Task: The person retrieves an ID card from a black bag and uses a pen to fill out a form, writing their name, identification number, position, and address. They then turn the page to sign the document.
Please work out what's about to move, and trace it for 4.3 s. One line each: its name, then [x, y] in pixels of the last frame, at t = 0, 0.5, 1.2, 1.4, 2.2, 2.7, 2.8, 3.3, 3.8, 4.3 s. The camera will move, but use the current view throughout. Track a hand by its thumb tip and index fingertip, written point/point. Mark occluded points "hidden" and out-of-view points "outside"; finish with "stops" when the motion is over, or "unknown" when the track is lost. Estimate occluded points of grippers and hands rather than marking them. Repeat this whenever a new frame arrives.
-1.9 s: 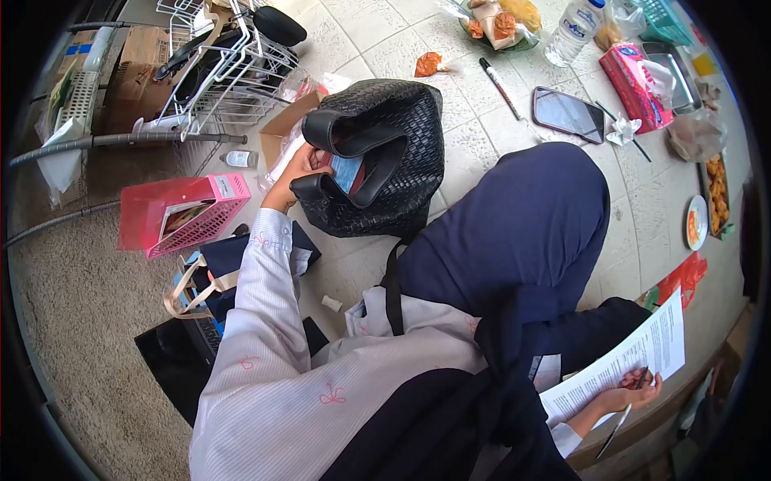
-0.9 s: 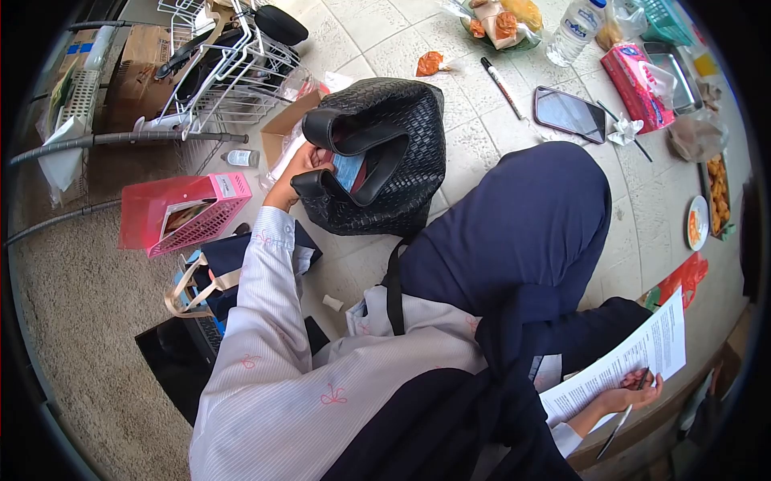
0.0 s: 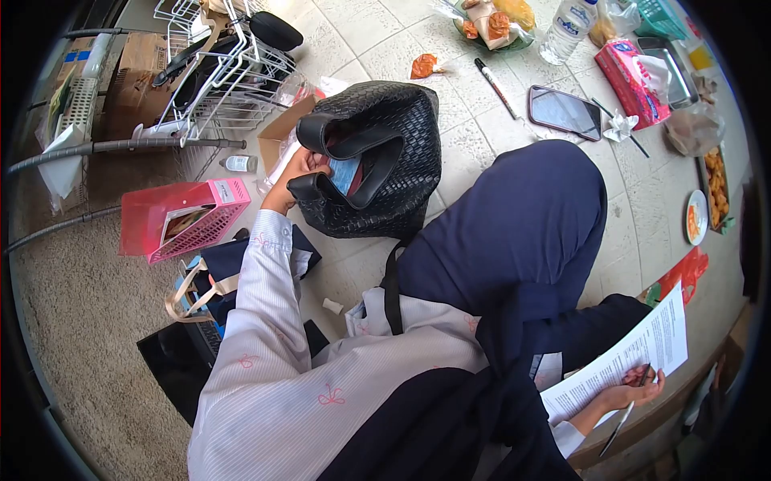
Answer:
printed paper form: [624, 360] [630, 357] [633, 361] [632, 359] [630, 357] [631, 357] [630, 357] [631, 357] [632, 359] [630, 381]
left hand: [329, 174]/[333, 142] [326, 170]/[332, 136] [613, 368]/[639, 358] [612, 367]/[638, 357] [612, 369]/[638, 357] [613, 368]/[638, 357] [613, 369]/[638, 356] [612, 370]/[637, 356] [613, 372]/[638, 357] [620, 365]/[657, 322]
right hand: [658, 386]/[657, 369] [655, 402]/[655, 374] [632, 382]/[629, 380] [631, 380]/[629, 379] [629, 380]/[628, 378] [632, 380]/[629, 378] [632, 382]/[628, 380] [632, 380]/[629, 378] [631, 383]/[630, 380] [646, 396]/[644, 377]

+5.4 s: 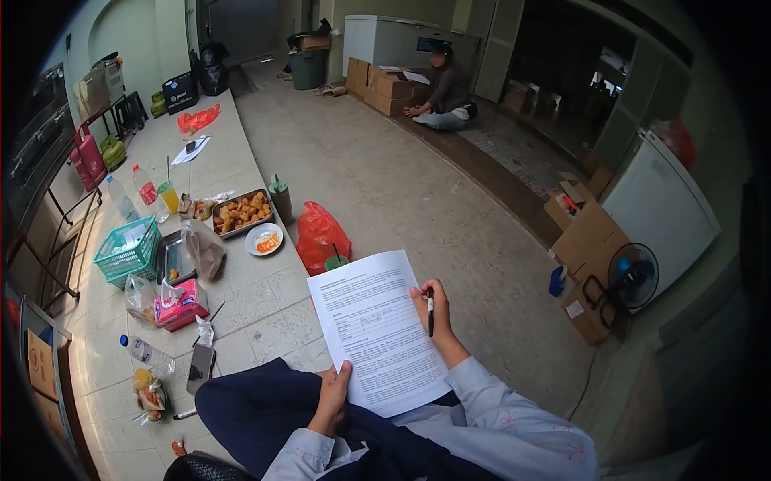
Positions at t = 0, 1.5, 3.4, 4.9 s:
printed paper form: [378, 333] [351, 310] stops
black pen with white label: [430, 311] [344, 332] hidden [333, 330]
left hand: [352, 364]/[353, 357] [338, 351]/[327, 338] [330, 353]/[322, 343] [330, 356]/[324, 349]
right hand: [411, 289]/[421, 292] [325, 321]/[330, 305] unknown

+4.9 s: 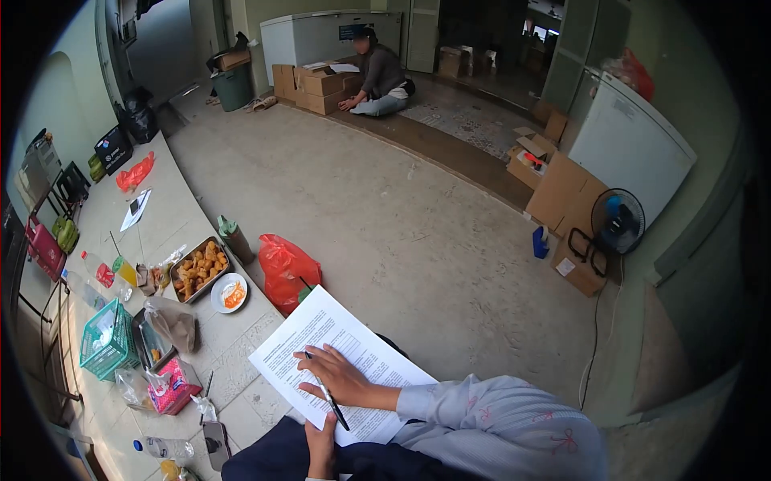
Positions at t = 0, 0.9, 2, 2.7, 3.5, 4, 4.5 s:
printed paper form: [337, 364] [361, 348] [353, 348] [352, 353] [318, 402] [333, 382] [341, 379]
black pen with white label: [328, 392] [358, 369] [350, 371] [347, 378] [349, 391] [357, 369] [366, 363]
left hand: [334, 415]/[325, 405] [347, 417]/[347, 414] [346, 421]/[342, 417] [339, 417]/[339, 412] unknown
right hand: [304, 386]/[302, 366] [335, 362]/[336, 341] [327, 365]/[327, 346] [324, 369]/[325, 351] [304, 380]/[303, 368] [315, 359]/[317, 344] [326, 351]/[326, 338]

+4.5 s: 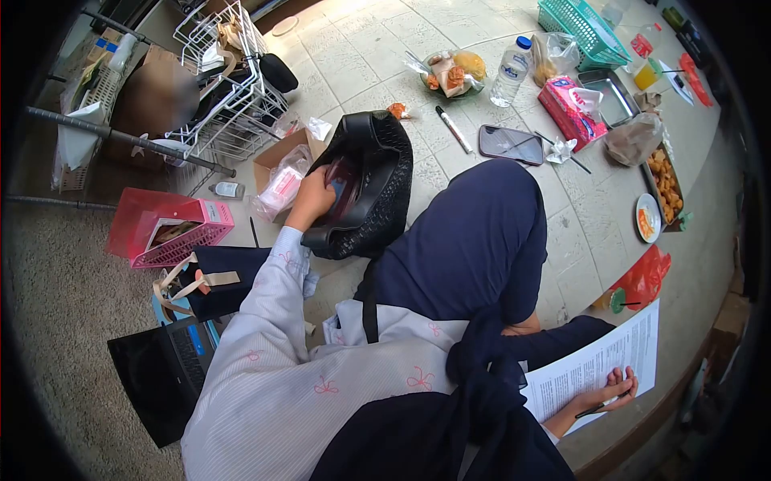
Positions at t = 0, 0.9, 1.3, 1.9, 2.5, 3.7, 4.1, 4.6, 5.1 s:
printed paper form: [596, 370] [599, 369] [600, 362] [600, 360] [599, 359] [599, 357] [599, 358] [600, 341] [608, 346]
black pen with white label: [602, 404] [603, 402] [605, 396] [603, 396] [602, 395] [603, 396] [602, 396] [600, 384] [601, 360]
maroon wallet with blue ID card: [340, 186] [328, 182] [328, 185] [327, 186] [327, 186] [326, 187] [326, 188] [322, 192] hidden
left hand: [334, 187]/[332, 170] [321, 192]/[329, 163] [321, 195]/[326, 162] [319, 195]/[325, 160] [318, 192]/[325, 159] [317, 190]/[324, 161] [316, 189]/[324, 160] [310, 190]/[319, 166] [435, 124]/[447, 104]
right hand: [633, 383]/[633, 373] [634, 371]/[633, 368] [636, 362]/[636, 359] unknown

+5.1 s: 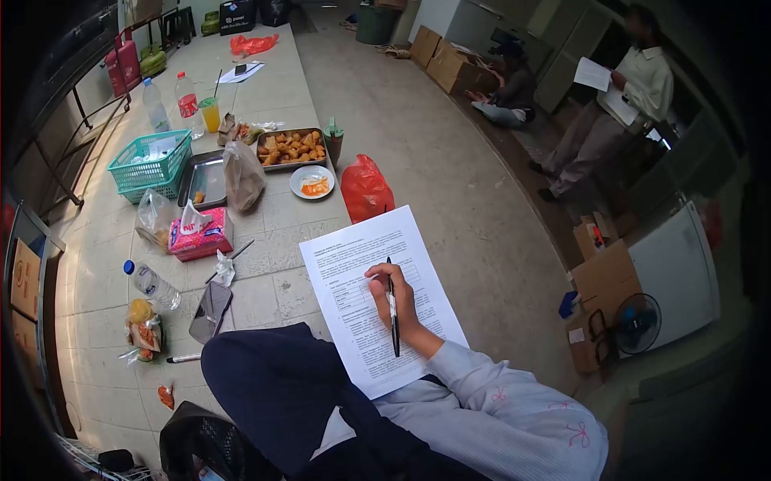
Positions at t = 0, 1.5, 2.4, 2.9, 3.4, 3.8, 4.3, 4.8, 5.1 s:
printed paper form: [381, 298] [392, 292] [384, 288] [383, 289] [376, 299] [376, 282] [390, 271] [376, 273] [374, 274]
black pen with white label: [393, 307] [433, 290] [422, 286] [421, 283] [420, 295] [429, 288] [442, 290] [431, 288] [426, 287]
left hand: [174, 382]/[161, 363] outside/[199, 472] outside/[200, 474] outside/[201, 475] outside/[200, 469] [195, 404]/[192, 401] [402, 303]/[391, 283] [406, 296]/[383, 280] unknown
right hand: [371, 283]/[374, 274] [402, 258]/[404, 250] [385, 254]/[391, 244] [384, 254]/[390, 243] [388, 260]/[387, 248] [431, 265]/[415, 258] [421, 284]/[416, 277] [411, 294]/[411, 283] [407, 293]/[406, 281]

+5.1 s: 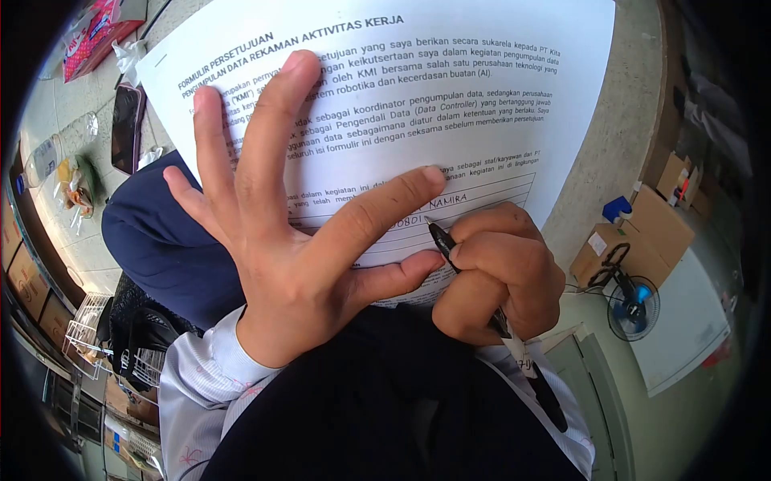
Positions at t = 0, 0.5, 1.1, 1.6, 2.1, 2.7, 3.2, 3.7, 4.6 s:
printed paper form: [379, 135] [381, 133] [377, 133] [377, 133] [376, 134] [362, 213] [391, 255] [445, 203] [469, 188]
black pen with white label: [499, 322] [504, 321] [504, 320] [512, 316] [510, 321] [534, 324] [490, 387] [458, 358] [471, 340]
right hand: [452, 250]/[464, 256] [457, 252]/[471, 260] [459, 249]/[469, 251] [476, 243]/[481, 246] [477, 245]/[478, 252] [546, 247]/[547, 230] [461, 323]/[453, 299] [417, 296]/[403, 280] [437, 319]/[406, 244]

